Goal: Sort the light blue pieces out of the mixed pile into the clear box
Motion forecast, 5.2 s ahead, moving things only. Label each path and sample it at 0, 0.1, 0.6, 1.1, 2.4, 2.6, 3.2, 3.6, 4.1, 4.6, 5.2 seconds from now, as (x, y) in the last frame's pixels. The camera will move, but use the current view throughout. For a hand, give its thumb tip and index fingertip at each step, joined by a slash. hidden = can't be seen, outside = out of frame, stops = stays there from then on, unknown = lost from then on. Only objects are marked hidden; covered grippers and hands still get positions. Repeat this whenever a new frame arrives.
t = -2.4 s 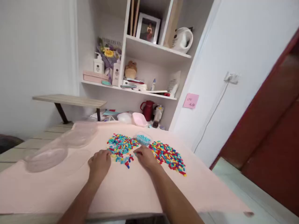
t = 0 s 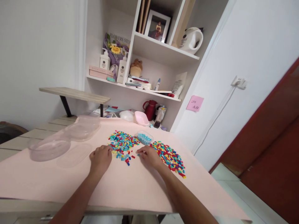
light blue piece: (139, 154) (139, 154) (148, 131) hidden hidden hidden hidden hidden hidden hidden hidden
light blue piece: hidden hidden hidden hidden (138, 155) (138, 154) (152, 132) hidden hidden hidden hidden
light blue piece: hidden hidden hidden hidden hidden hidden hidden hidden (132, 158) (132, 158) (148, 130)
right hand: (142, 154)/(137, 154) (141, 156)/(136, 155) (150, 132)/(146, 130) (135, 152)/(131, 150) (141, 156)/(136, 153) (140, 157)/(137, 155) (154, 134)/(150, 132) (145, 147)/(141, 146) (137, 156)/(133, 157) (133, 159)/(130, 159) (150, 131)/(146, 130)

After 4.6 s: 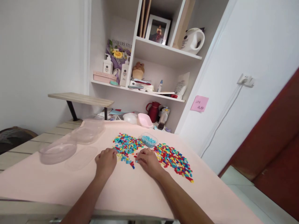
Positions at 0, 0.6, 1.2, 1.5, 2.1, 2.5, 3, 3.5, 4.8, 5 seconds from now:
light blue piece: (137, 161) (152, 132) hidden hidden hidden hidden hidden hidden hidden hidden
left hand: (113, 154)/(117, 154) (112, 153)/(117, 154) (113, 152)/(117, 154) (112, 152)/(117, 153) (113, 152)/(117, 153) (113, 152)/(117, 153) (113, 152)/(117, 154) (105, 154)/(113, 150) (109, 154)/(116, 149) (110, 152)/(116, 149)
right hand: (138, 162)/(135, 162) (154, 133)/(150, 132) (132, 165)/(132, 161) (144, 155)/(140, 154) (133, 184)/(131, 179) (139, 154)/(137, 152) (149, 152)/(147, 152) (138, 157)/(134, 157) (139, 157)/(133, 158) (142, 157)/(137, 154)

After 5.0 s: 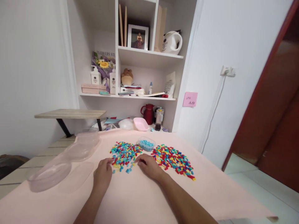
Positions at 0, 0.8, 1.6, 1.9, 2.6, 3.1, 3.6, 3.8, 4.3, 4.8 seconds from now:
yellow piece: hidden (137, 169) (143, 166) (144, 165) (145, 163) hidden hidden hidden hidden hidden
right hand: (141, 164)/(135, 163) (139, 166)/(136, 166) (146, 157)/(139, 156) (139, 163)/(135, 158) (148, 156)/(143, 155) (151, 155)/(150, 157) (139, 165)/(132, 163) (134, 171)/(127, 164) (139, 162)/(134, 161) (129, 182)/(123, 181)

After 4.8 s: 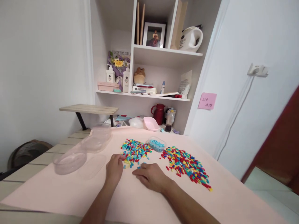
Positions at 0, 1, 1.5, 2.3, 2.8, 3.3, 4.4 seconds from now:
light blue pieces: (139, 167) (146, 159) (160, 138) hidden hidden hidden hidden
light blue piece: hidden hidden (143, 165) (143, 163) (156, 137) hidden hidden
right hand: (140, 178)/(133, 176) (150, 161)/(148, 163) (163, 138)/(160, 137) (147, 164)/(143, 163) (158, 139)/(156, 138) (141, 151)/(136, 151) (152, 161)/(146, 158)

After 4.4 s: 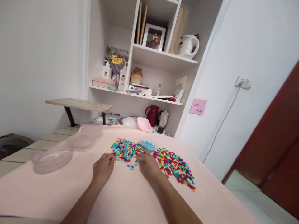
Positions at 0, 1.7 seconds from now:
left hand: (112, 159)/(116, 161) (105, 154)/(109, 153)
right hand: (142, 161)/(137, 158) (143, 166)/(140, 174)

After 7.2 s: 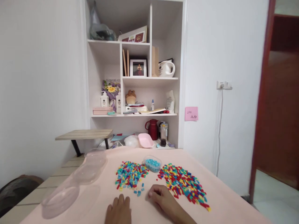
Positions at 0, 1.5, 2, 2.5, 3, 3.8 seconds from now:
left hand: (123, 209)/(128, 200) (127, 207)/(134, 200) (125, 213)/(139, 198) (124, 212)/(137, 196) stops
right hand: (151, 194)/(149, 200) (150, 194)/(145, 191) (147, 190)/(140, 185) (147, 188)/(143, 184) (147, 190)/(144, 188) (148, 190)/(142, 188)

